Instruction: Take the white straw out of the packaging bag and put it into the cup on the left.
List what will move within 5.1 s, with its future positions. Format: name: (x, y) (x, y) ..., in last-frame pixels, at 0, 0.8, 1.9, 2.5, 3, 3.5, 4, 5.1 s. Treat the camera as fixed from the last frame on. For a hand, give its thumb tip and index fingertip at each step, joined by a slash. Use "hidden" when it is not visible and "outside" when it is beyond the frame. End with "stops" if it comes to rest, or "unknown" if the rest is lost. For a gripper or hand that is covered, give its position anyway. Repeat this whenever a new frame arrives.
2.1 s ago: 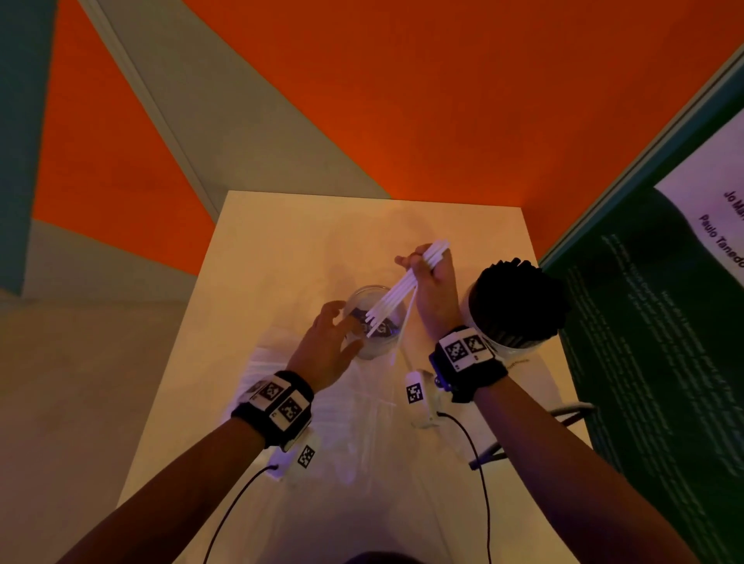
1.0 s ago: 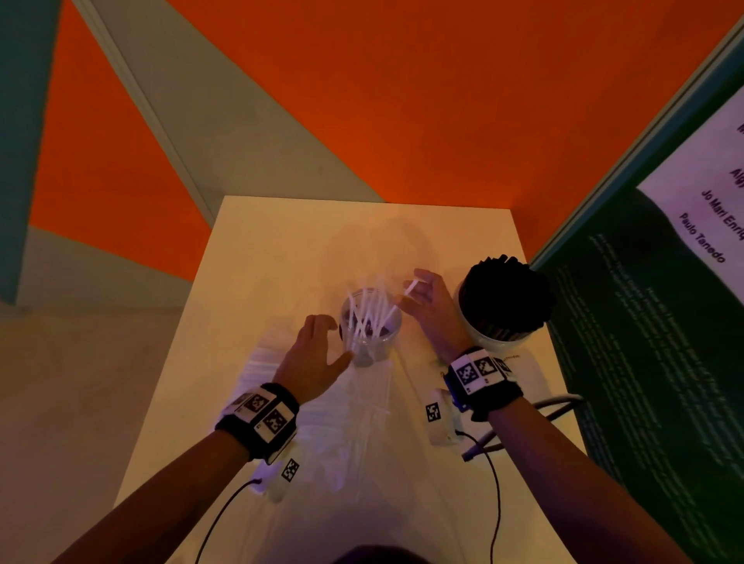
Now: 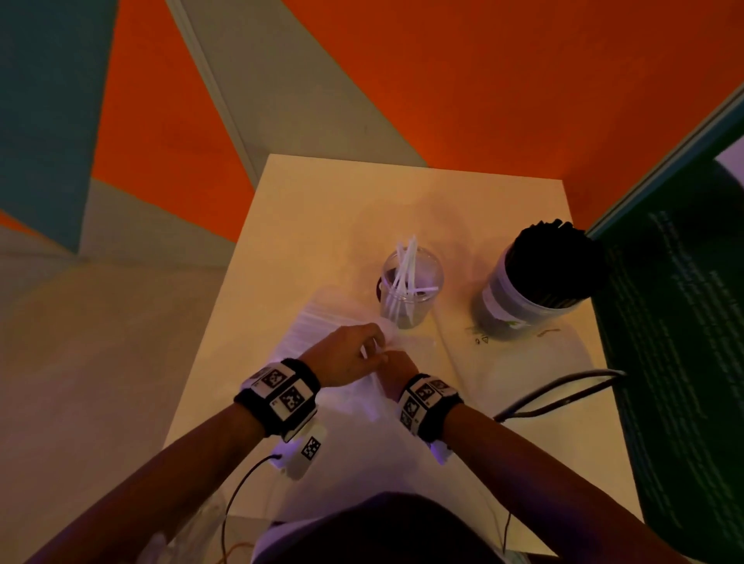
bunch of white straws: hidden (453, 352) (444, 268) (390, 236) hidden hidden hidden hidden
clear plastic bag of straws: (329, 361) (373, 345) (373, 345) (373, 345) (373, 345) (334, 355) (334, 353) (357, 336)
left hand: (386, 356)/(384, 346) (457, 376)/(457, 323) (445, 281)/(455, 295) (419, 239)/(405, 219) (400, 341)/(371, 331) (380, 361)/(373, 358) (385, 364)/(377, 359) (437, 301)/(444, 313)
right hand: (369, 359)/(370, 359) (484, 350)/(495, 360) (482, 173)/(467, 198) (499, 218)/(479, 237) (424, 378)/(417, 384) (377, 366)/(374, 358) (379, 359)/(383, 366) (427, 250)/(425, 225)

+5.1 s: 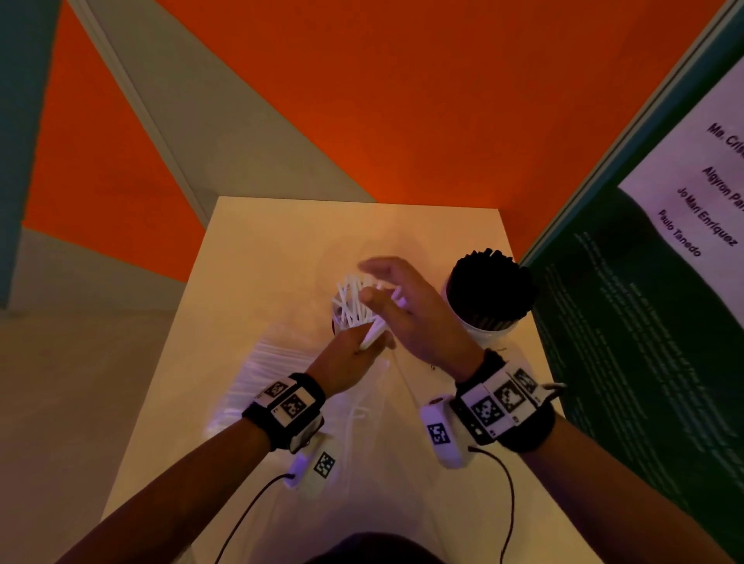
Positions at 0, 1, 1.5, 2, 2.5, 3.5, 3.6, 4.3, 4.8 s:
bunch of white straws: hidden hidden hidden hidden hidden hidden hidden (398, 328) (375, 317)
clear plastic bag of straws: (291, 390) (291, 390) (291, 390) (291, 390) (291, 390) (283, 404) (284, 399) (318, 396) (318, 396)
left hand: (384, 334)/(392, 345) (365, 338)/(345, 280) (366, 338)/(351, 289) (358, 354)/(320, 300) (354, 414)/(341, 409) (348, 406)/(336, 403) (356, 411)/(339, 401) (384, 348)/(384, 348) (374, 336)/(381, 346)
right hand: (362, 290)/(360, 265) (335, 320)/(361, 263) (350, 282)/(341, 270) (372, 284)/(385, 261) (379, 422)/(368, 423) (346, 411)/(347, 407) (375, 405)/(374, 398) (398, 265)/(411, 286) (383, 263)/(372, 262)

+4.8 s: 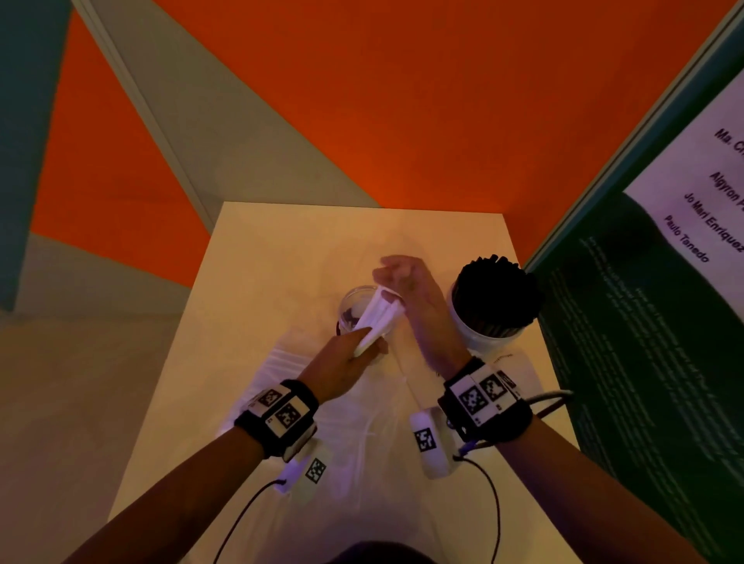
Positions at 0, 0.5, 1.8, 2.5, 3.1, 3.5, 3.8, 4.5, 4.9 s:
bunch of white straws: (380, 324) (409, 253) hidden hidden hidden hidden hidden hidden hidden
bunch of white straws: hidden hidden hidden hidden (426, 362) (383, 336) (376, 313) (385, 291) hidden
clear plastic bag of straws: (325, 407) (325, 407) (284, 414) (287, 404) (318, 389) stops
left hand: (379, 343)/(386, 353) (373, 319)/(350, 276) (349, 409)/(337, 413) (354, 406)/(341, 409) (429, 377)/(423, 357) (382, 354)/(382, 363) (373, 336)/(382, 344) (372, 350)/(337, 283) (377, 335)/(359, 282)
right hand: (389, 271)/(377, 269) (415, 227)/(422, 204) (341, 418)/(340, 423) (366, 416)/(363, 404) (456, 353)/(459, 355) (393, 278)/(374, 297) (358, 305)/(370, 273) (381, 275)/(385, 260) (331, 330)/(346, 275)

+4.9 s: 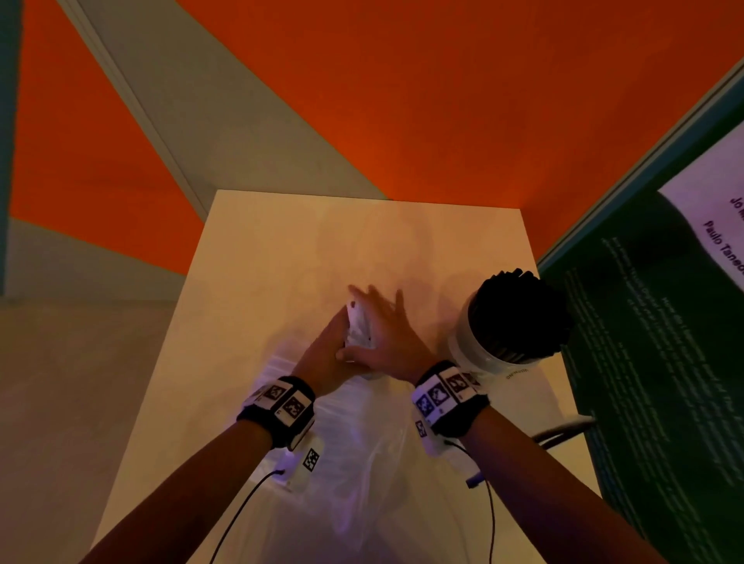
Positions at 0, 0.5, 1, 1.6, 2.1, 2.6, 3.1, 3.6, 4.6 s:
bunch of white straws: hidden hidden hidden hidden hidden hidden (441, 409) (387, 374) hidden
clear plastic bag of straws: (331, 413) (331, 413) (331, 413) (287, 475) (283, 477) (292, 463) (315, 494) stops
left hand: (384, 357)/(365, 296) (383, 364)/(360, 301) (377, 428)/(347, 397) (359, 445)/(346, 450) (359, 439)/(346, 441) (375, 446)/(354, 438) (443, 418)/(436, 400) (391, 383)/(391, 387) (369, 385)/(343, 378)
right hand: (334, 351)/(350, 287) (398, 288)/(392, 283) (429, 311)/(414, 305) (342, 447)/(342, 446) (342, 431)/(333, 452) (392, 448)/(386, 436) (466, 423)/(462, 415) (401, 308)/(379, 315) (431, 304)/(416, 285)

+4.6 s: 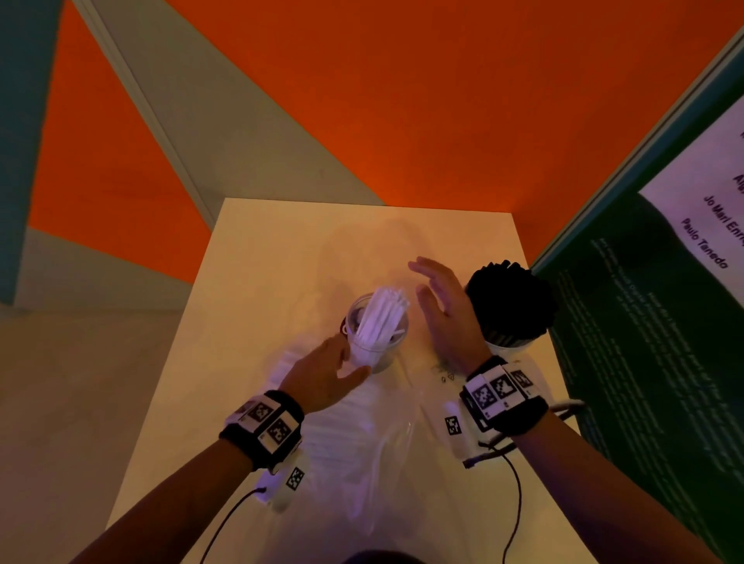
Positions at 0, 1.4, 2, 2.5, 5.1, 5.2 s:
bunch of white straws: hidden hidden (443, 385) (397, 351) hidden hidden
clear plastic bag of straws: (325, 419) (285, 431) (319, 444) (319, 444) (301, 419) (303, 418)
left hand: (369, 368)/(345, 363) (357, 418)/(344, 421) (431, 423)/(423, 363) (378, 368)/(374, 365) (361, 415)/(348, 418) (364, 415)/(352, 418)
right hand: (425, 290)/(411, 273) (347, 432)/(349, 421) (494, 364)/(487, 371) (441, 284)/(409, 302) (352, 427)/(351, 419) (352, 421)/(351, 423)

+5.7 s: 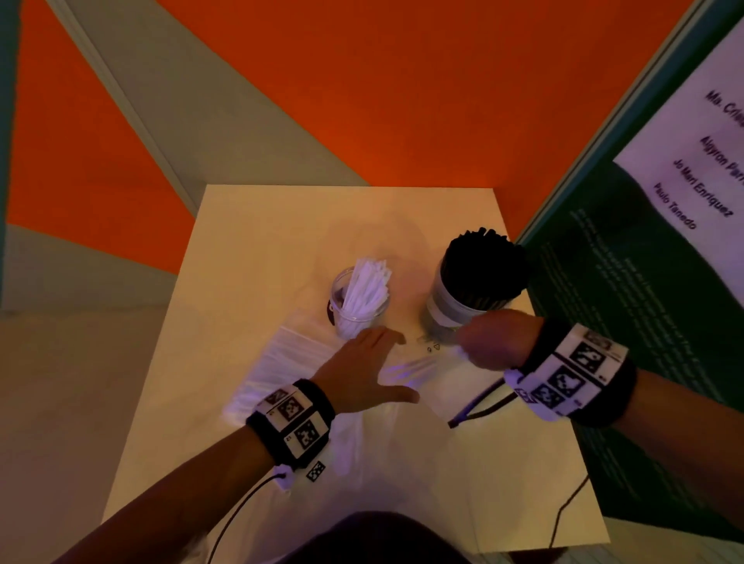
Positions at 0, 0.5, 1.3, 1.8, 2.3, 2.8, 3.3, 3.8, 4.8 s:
bunch of white straws: (423, 366) (369, 327) (390, 245) hidden hidden hidden hidden hidden hidden
clear plastic bag of straws: (291, 378) (291, 378) (291, 378) (291, 378) (291, 378) (291, 378) (291, 378) (283, 411) (295, 383)
left hand: (417, 396)/(404, 342) (359, 342)/(355, 345) (365, 315)/(334, 264) (375, 312)/(358, 263) (371, 317)/(350, 270) (361, 339)/(317, 283) (360, 407)/(344, 407) (350, 391)/(339, 398) (421, 398)/(404, 344)
right hand: (459, 342)/(463, 350) (390, 263)/(374, 286) (407, 204)/(413, 195) (347, 306)/(373, 245) (350, 256)/(342, 253) (368, 248)/(363, 245) (381, 442)/(375, 445) (340, 394)/(336, 406) (457, 350)/(459, 350)

